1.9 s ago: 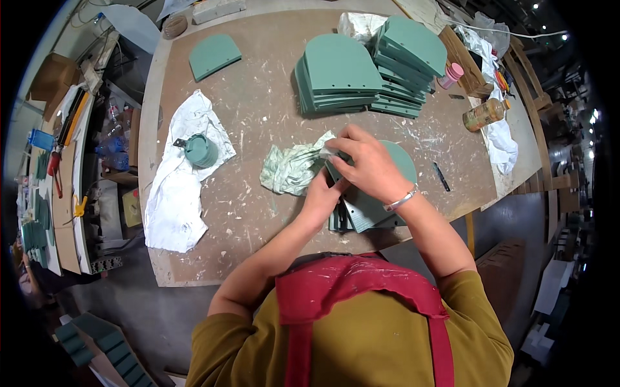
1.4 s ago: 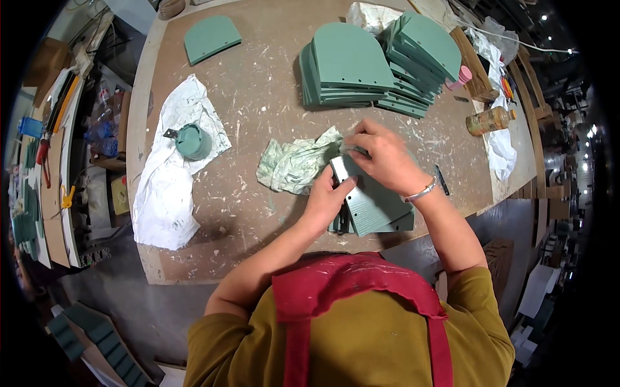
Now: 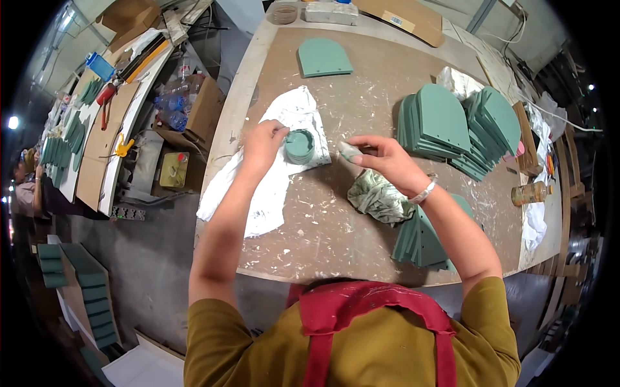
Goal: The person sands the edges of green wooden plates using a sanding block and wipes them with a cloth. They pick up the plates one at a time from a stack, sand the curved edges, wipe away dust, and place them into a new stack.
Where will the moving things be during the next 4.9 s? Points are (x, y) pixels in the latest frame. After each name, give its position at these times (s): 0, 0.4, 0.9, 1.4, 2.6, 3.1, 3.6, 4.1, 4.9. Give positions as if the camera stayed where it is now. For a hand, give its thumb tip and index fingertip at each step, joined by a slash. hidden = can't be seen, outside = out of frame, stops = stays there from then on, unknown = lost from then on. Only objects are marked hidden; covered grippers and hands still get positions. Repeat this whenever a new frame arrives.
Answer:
green-stained sanding block: (350, 152) (316, 135) (305, 138) (315, 134) (311, 138) (451, 170) (422, 184) (425, 191) (423, 193)
left hand: (287, 130)/(283, 131) (281, 110)/(277, 114) (283, 114)/(279, 121) (287, 128)/(284, 127) (290, 126)/(285, 124) (370, 203)/(377, 190) (429, 254)/(440, 234) (428, 258)/(439, 237) (425, 258)/(432, 241)
right hand: (353, 159)/(345, 143) (331, 142)/(315, 131) (319, 141)/(304, 135) (316, 126)/(312, 133) (319, 138)/(317, 129) (460, 167)/(449, 162) (428, 189)/(426, 178) (427, 200)/(426, 192) (426, 203)/(428, 196)

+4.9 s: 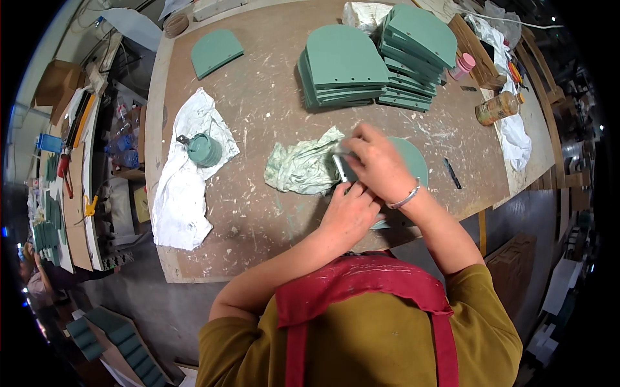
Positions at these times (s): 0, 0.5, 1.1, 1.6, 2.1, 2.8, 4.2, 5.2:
green-stained sanding block: (341, 149) (384, 136) (375, 140) (376, 139) (411, 137) (418, 148) (424, 209) (398, 236)
green arched wooden plate: (386, 174) (378, 175) (378, 181) (378, 180) (390, 173) (401, 177) (409, 185) (414, 194)
left hand: (378, 218)/(379, 197) (375, 218)/(381, 189) (372, 218)/(379, 191) (372, 218)/(380, 190) (379, 210)/(387, 175) (373, 210)/(384, 174) (383, 205)/(390, 170) (389, 200)/(402, 173)
right hand: (349, 159)/(348, 150) (390, 141)/(392, 138) (382, 144)/(385, 140) (384, 145)/(382, 133) (412, 141)/(415, 140) (423, 156)/(419, 139) (428, 216)/(429, 197) (395, 246)/(406, 232)

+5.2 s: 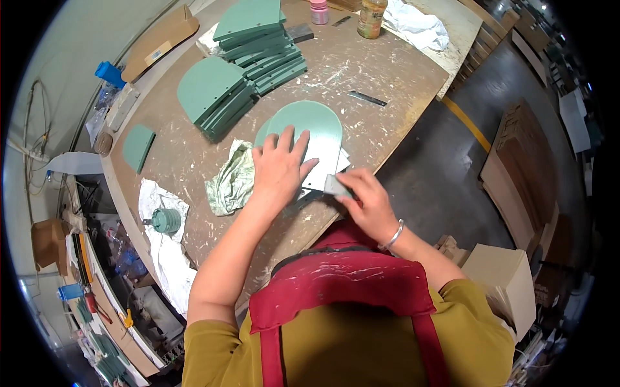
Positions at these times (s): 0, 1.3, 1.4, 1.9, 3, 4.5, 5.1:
green-stained sanding block: (336, 187) (331, 197) (352, 176) (301, 216) (298, 123) (295, 157) (286, 168)
crumpled green-stained cloth: (231, 181) (231, 181) (231, 181) (240, 190) (316, 202) (293, 175) (252, 130)
green arched wooden plate: (304, 143) (303, 161) (303, 161) (301, 155) stops
left hand: (313, 162)/(305, 133) (312, 160)/(306, 128) (313, 160)/(306, 128) (270, 144)/(260, 118) (297, 226)/(305, 217) (280, 201)/(281, 184) (246, 137)/(244, 126)
right hand: (341, 197)/(340, 178) (337, 205)/(339, 186) (352, 186)/(357, 168) (307, 227)/(302, 206) (304, 117)/(299, 115) (299, 155)/(291, 149) (292, 166)/(282, 158)

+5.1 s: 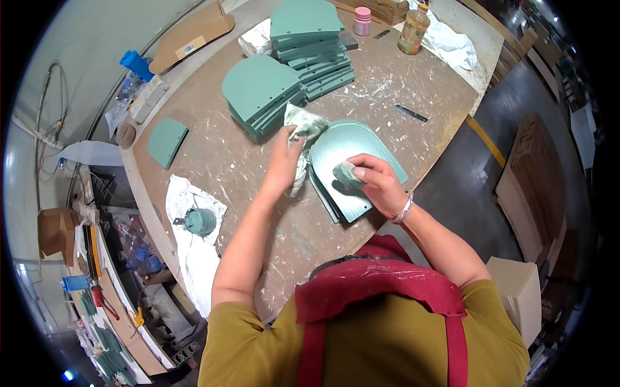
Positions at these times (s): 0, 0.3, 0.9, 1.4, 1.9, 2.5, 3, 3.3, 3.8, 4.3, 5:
green-stained sanding block: (348, 175) (337, 209) (335, 208) (333, 207) (329, 205) (321, 204) (318, 203) (347, 212) (347, 103) (324, 130) (319, 146)
crumpled green-stained cloth: (303, 134) (334, 130) (360, 113) (371, 106) (381, 115) (413, 158) (413, 134) (355, 98) (370, 182) (382, 190) (360, 196)
left hand: (300, 140)/(296, 129) (326, 152)/(321, 137) (347, 125)/(343, 115) (360, 117)/(359, 105) (372, 115)/(369, 109) (409, 155)/(398, 147) (413, 123)/(403, 118) (342, 80)/(362, 84) (388, 186)/(381, 153) (389, 204)/(395, 182) (364, 212)/(371, 185)
right hand: (355, 174)/(344, 165) (339, 214)/(330, 202) (335, 214)/(326, 202) (332, 214)/(325, 202) (330, 214)/(325, 202) (322, 212)/(316, 197) (318, 212)/(314, 198) (350, 222)/(342, 202) (353, 101)/(339, 100) (325, 123)/(319, 128) (321, 143)/(311, 144)

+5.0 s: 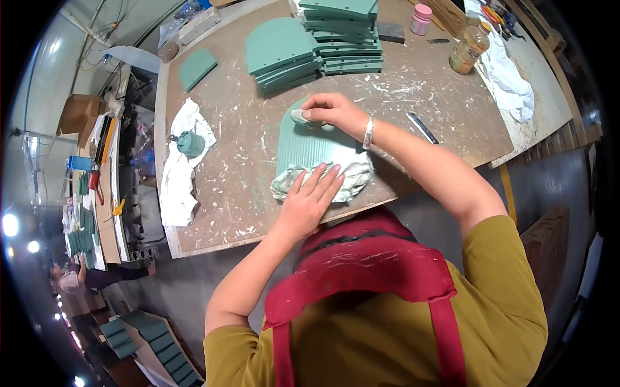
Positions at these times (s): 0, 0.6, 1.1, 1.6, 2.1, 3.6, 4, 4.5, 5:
green-stained sanding block: (304, 117) (309, 116) (365, 109) (396, 113) (389, 118) (385, 148) (329, 114) (286, 160) (288, 132)
crumpled green-stained cloth: (325, 181) (256, 167) (240, 168) stops
green arched wooden plate: (318, 145) (318, 145) (313, 140) (302, 139) (225, 116) (279, 39) stops
green arched wooden plate: hidden hidden (364, 157) (364, 157) (364, 157) (328, 140) (321, 139) (329, 145) (328, 148)
left hand: (322, 198)/(339, 176) (254, 179)/(244, 165) (290, 156)/(286, 161) (267, 144)/(276, 143) (264, 137)/(277, 136) (309, 159)/(294, 145) (378, 173)/(360, 132) stops
right hand: (305, 115)/(300, 113) (311, 114)/(305, 114) (378, 105)/(366, 99) (407, 113)/(398, 103) (398, 118)/(391, 107) (402, 148)/(389, 141) (336, 119)/(327, 106) (294, 156)/(285, 163) (294, 125)/(284, 132)

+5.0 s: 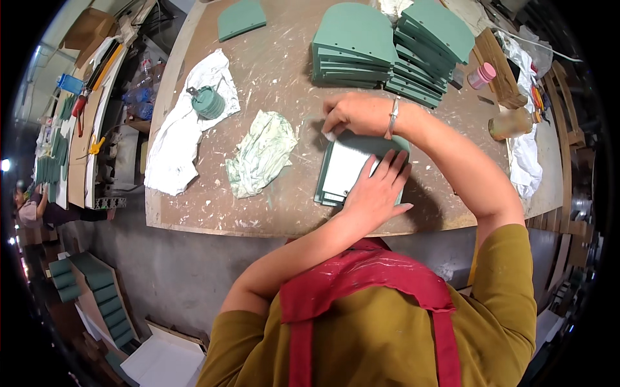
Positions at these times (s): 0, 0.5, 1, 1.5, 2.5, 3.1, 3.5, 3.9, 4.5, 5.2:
green-stained sanding block: (331, 134) (335, 127) (356, 98) (400, 92) (354, 179) (392, 108) (376, 111) (386, 115) (408, 174) (396, 227)
crumpled green-stained cloth: (261, 153) (261, 153) (261, 153) (261, 153) (356, 107) (272, 108) stops
green arched wooden plate: (363, 164) (364, 165) (365, 159) (372, 157) (372, 157) (372, 158) (371, 160) (371, 159) (374, 159) (372, 163)
left hand: (407, 206)/(406, 164) (404, 190)/(403, 150) (402, 189)/(401, 150) (346, 164)/(343, 128) (340, 111)/(337, 102) (381, 185)/(395, 156) (382, 197)/(398, 161) (383, 189)/(391, 155) (378, 173)/(388, 152) (372, 171)/(391, 149)
right hand: (341, 129)/(327, 132) (347, 125)/(334, 124) (362, 98)/(356, 91) (411, 87)/(398, 83) (363, 182)/(352, 175) (397, 112)/(393, 102) (382, 113)/(376, 105) (391, 116)/(387, 109) (410, 182)/(413, 175) (404, 237)/(400, 219)

